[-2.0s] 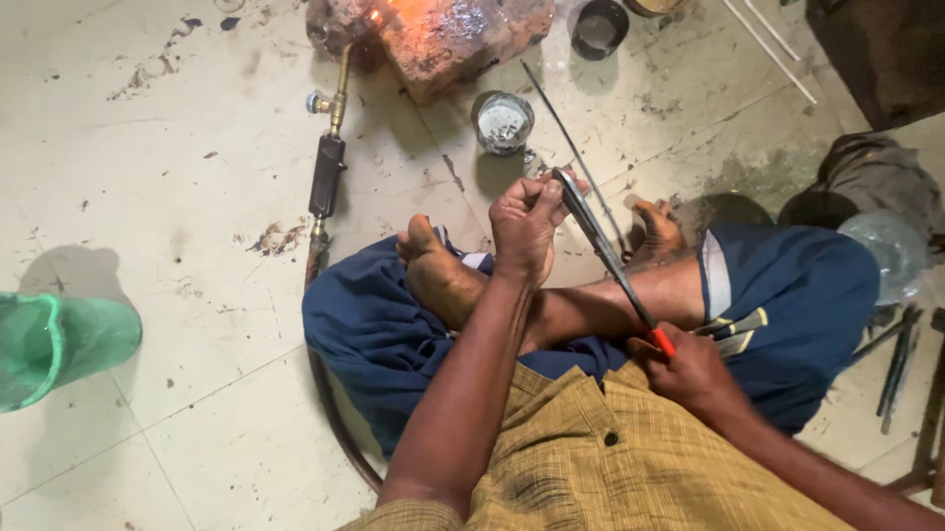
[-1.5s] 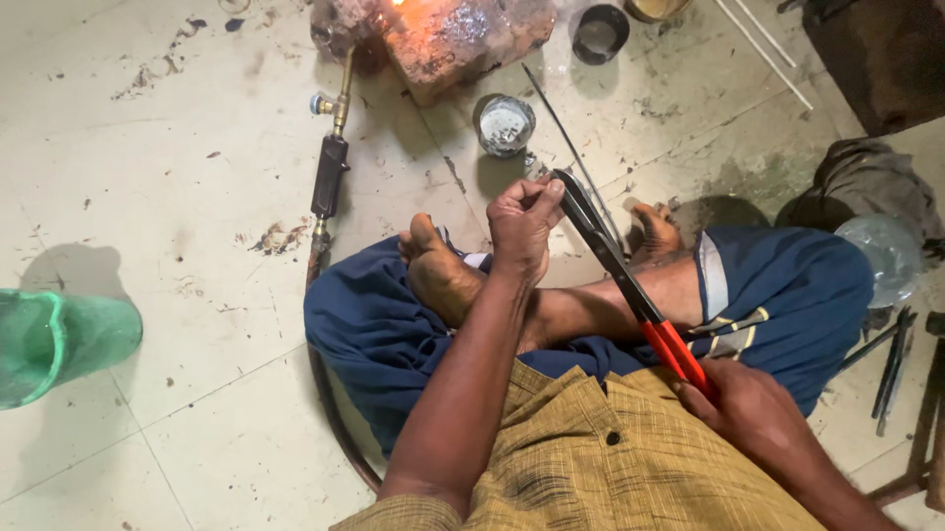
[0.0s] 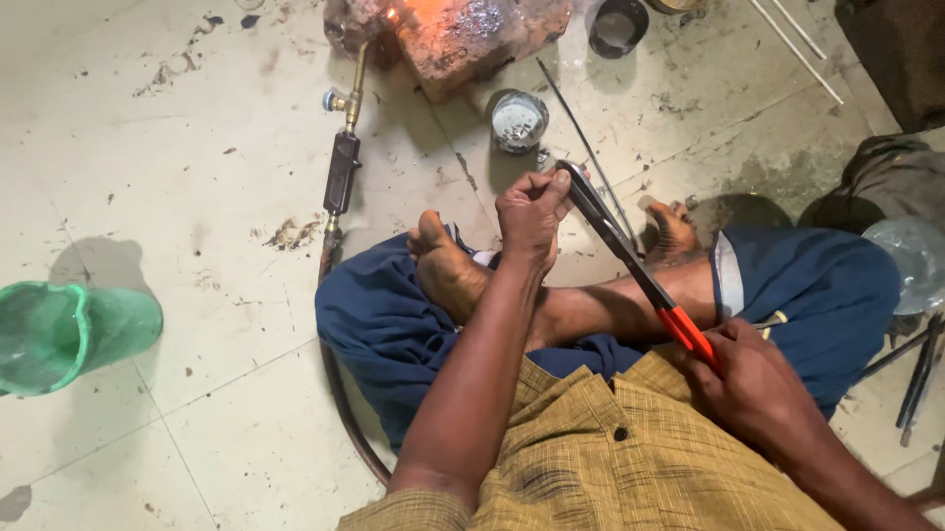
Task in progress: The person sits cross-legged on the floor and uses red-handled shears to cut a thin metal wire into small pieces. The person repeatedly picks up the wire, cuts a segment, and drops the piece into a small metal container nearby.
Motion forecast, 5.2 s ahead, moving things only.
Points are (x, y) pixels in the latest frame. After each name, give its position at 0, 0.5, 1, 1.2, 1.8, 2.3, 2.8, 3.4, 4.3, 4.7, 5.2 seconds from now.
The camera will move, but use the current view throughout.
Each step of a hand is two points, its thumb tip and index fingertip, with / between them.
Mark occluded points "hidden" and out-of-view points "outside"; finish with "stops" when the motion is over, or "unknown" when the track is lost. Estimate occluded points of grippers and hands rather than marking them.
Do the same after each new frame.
red-handled shears: (647, 283) (645, 280) (644, 284) (644, 282) (643, 276) (639, 280) (637, 283) (651, 287) (689, 286) (690, 285) (706, 287)
left hand: (563, 176)/(558, 186) (570, 176)/(562, 186) (578, 176)/(568, 183) (569, 168)/(564, 177) (566, 165)/(568, 170) (566, 168)/(573, 171) (563, 171)/(570, 175) (562, 164)/(559, 172) (532, 161)/(545, 139) (545, 167)/(540, 175) (534, 182)/(542, 165)
right hand: (684, 358)/(684, 340) (699, 371)/(717, 361) (666, 357)/(670, 321) (666, 356)/(669, 319) (671, 356)/(661, 323) (660, 352)/(651, 337) (653, 345)/(655, 338) (667, 342)/(671, 363) (698, 349)/(679, 348) (698, 351)/(681, 349) (720, 359)/(702, 357)

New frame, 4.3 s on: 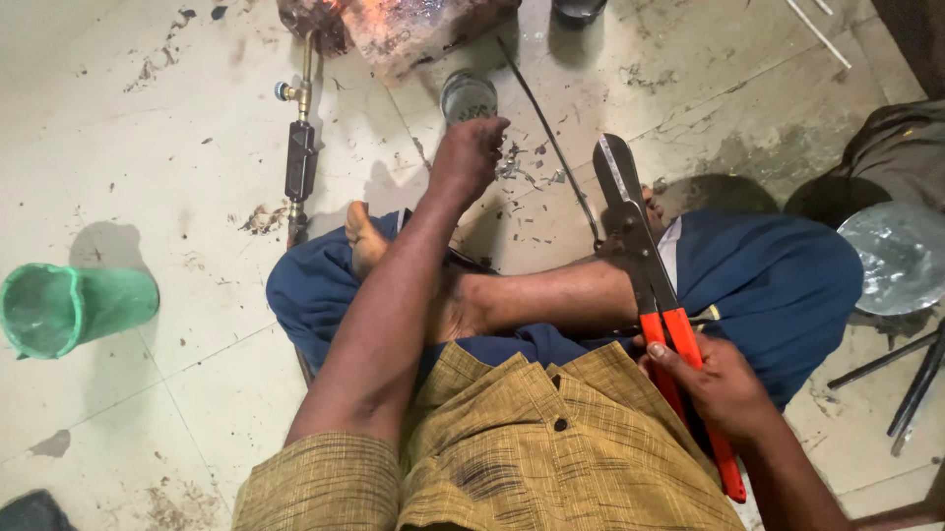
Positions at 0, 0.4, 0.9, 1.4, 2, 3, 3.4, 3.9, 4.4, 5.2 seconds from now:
red-handled shears: (653, 283) (652, 282) (663, 286) (746, 306) (724, 362) (699, 367) (688, 362) (632, 266) (591, 273) (591, 269)
small metal wire piece: hidden hidden hidden hidden (503, 158) (512, 143) (516, 149) (490, 131) (494, 118) (497, 125)
left hand: (494, 150)/(507, 126) (511, 155)/(507, 163) (499, 171)/(507, 153) (485, 156)/(497, 153) (502, 158)/(499, 157) (500, 139)/(503, 137) (510, 141)/(514, 131) (477, 140)/(485, 134) (487, 124)/(495, 120) (494, 129)/(495, 134)
right hand: (655, 351)/(640, 348) (652, 353)/(640, 349) (669, 364)/(655, 360) (731, 382)/(720, 371) (739, 438)/(729, 443) (726, 489)/(735, 483) (709, 461)/(726, 465) (643, 387)/(637, 353) (609, 389)/(605, 353) (620, 365)/(608, 341)

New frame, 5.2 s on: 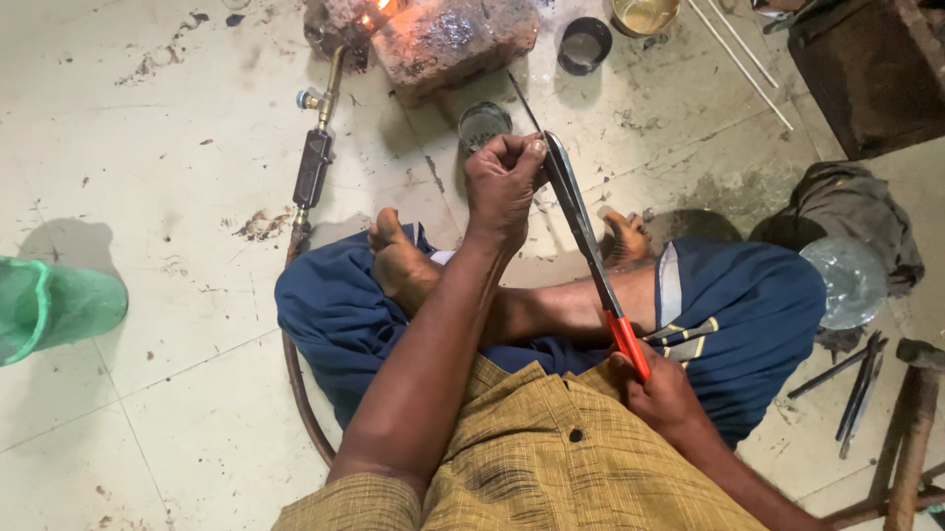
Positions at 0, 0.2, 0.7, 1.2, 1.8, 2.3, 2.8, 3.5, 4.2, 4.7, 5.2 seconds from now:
red-handled shears: (602, 283) (603, 285) (608, 285) (612, 292) (612, 294) (611, 294) (613, 294) (605, 294) (720, 296) (718, 294) (712, 306)
small metal wire piece: (542, 139) (541, 140) (543, 143) (548, 147) (553, 148) (554, 147) (556, 148) (530, 165) hidden hidden hidden
left hand: (540, 142)/(539, 147) (539, 142)/(538, 149) (540, 147)/(540, 151) (548, 152)/(545, 159) (553, 151)/(552, 158) (555, 151)/(552, 155) (555, 152)/(551, 158) (532, 166)/(528, 173) (513, 190)/(525, 183) (559, 191)/(568, 186) (508, 172)/(509, 156)
right hand: (630, 374)/(618, 350) (625, 371)/(615, 352) (632, 375)/(626, 346) (647, 391)/(645, 361) (636, 379)/(623, 339) (618, 362)/(624, 351) (618, 360)/(623, 349) (628, 377)/(642, 375) (739, 384)/(714, 364) (738, 372)/(701, 353) (743, 386)/(706, 368)

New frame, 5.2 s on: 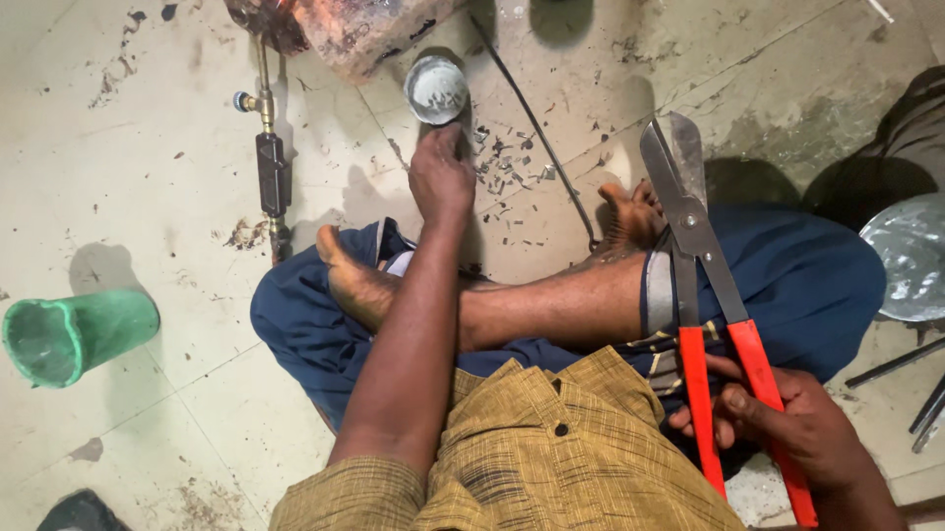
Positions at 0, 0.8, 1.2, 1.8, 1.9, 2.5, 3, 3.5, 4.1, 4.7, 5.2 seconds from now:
red-handled shears: (707, 288) (698, 278) (676, 276) (593, 251) (594, 254) (569, 280) (584, 271) (575, 287) (584, 282) (582, 291) (581, 289)
small metal wire piece: hidden (486, 134) (468, 131) (468, 135) (459, 134) (456, 123) (459, 130) (455, 136) (447, 138) (464, 141) (455, 147)
left hand: (460, 145)/(459, 125) (478, 143)/(480, 132) (466, 140)/(462, 123) (452, 133)/(457, 122) (445, 135)/(450, 124) (444, 125)/(451, 130) (450, 134)/(453, 137) (447, 144)/(446, 152) (446, 149)/(446, 156) (454, 151)/(449, 159) (449, 158)/(448, 166)
right hand: (731, 390)/(698, 358) (700, 381)/(695, 378) (684, 382)/(693, 352) (617, 353)/(614, 351) (619, 361)/(617, 352) (584, 375)/(592, 356) (589, 359)/(584, 330) (609, 394)/(602, 369) (594, 362)/(592, 338) (608, 386)/(610, 361) (601, 367)/(591, 323)

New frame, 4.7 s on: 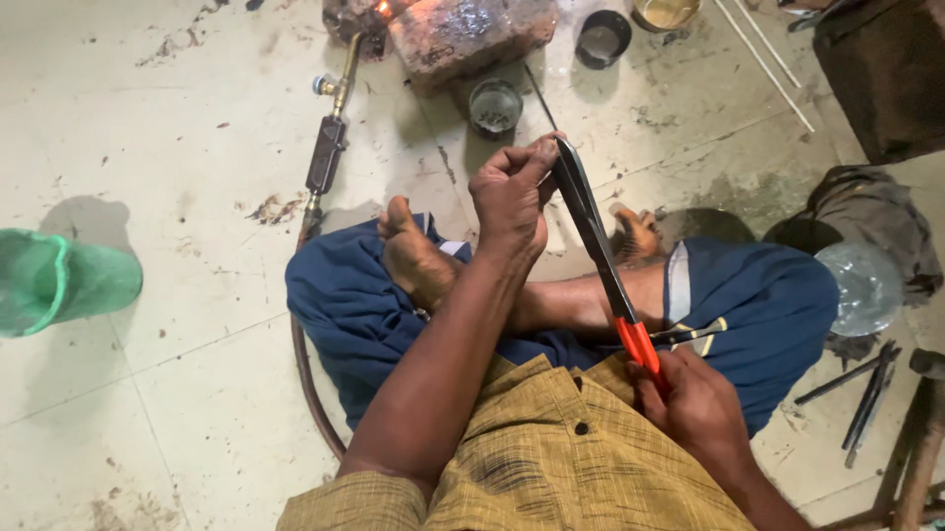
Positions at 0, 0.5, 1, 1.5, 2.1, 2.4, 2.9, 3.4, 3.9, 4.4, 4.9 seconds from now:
small metal wire piece: (555, 139) (551, 140) (548, 146) (546, 150) (553, 143) (549, 143) (547, 143) (549, 146) (547, 149) (545, 153) (543, 157)
right hand: (637, 378)/(638, 356) (624, 367)/(616, 326) (604, 344)/(612, 337) (638, 381)/(629, 357) (634, 370)/(629, 325) (634, 371)/(647, 353) (623, 361)/(625, 327) (617, 354)/(613, 337) (620, 364)/(615, 346) (610, 354)/(612, 342) (612, 361)/(609, 341)

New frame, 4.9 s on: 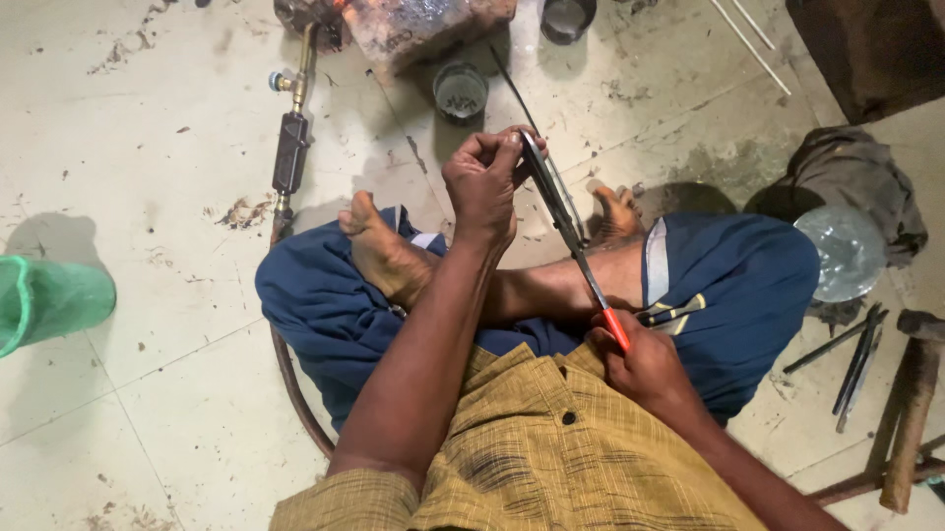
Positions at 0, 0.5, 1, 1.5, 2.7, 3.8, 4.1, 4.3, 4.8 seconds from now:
red-handled shears: (594, 283) (598, 278) (604, 282) (599, 283) (591, 274) (625, 298) (625, 298) (626, 298) (619, 271)
small metal wire piece: (520, 134) (515, 137) (524, 142) (520, 144) (510, 147) (517, 153) (518, 153) (516, 152) (510, 154)
left hand: (515, 134)/(514, 141) (516, 144)/(513, 155) (522, 144)/(521, 150) (521, 145)/(519, 150) (509, 148)/(504, 154) (509, 160)/(507, 143) (510, 153)/(509, 145) stops
right hand: (603, 341)/(600, 319) (635, 361)/(627, 339) (626, 354)/(617, 323) (620, 343)/(615, 328) (626, 346)/(638, 333) (641, 365)/(634, 351) (639, 362)/(630, 348) (637, 361)/(632, 345) (627, 334)/(620, 318)

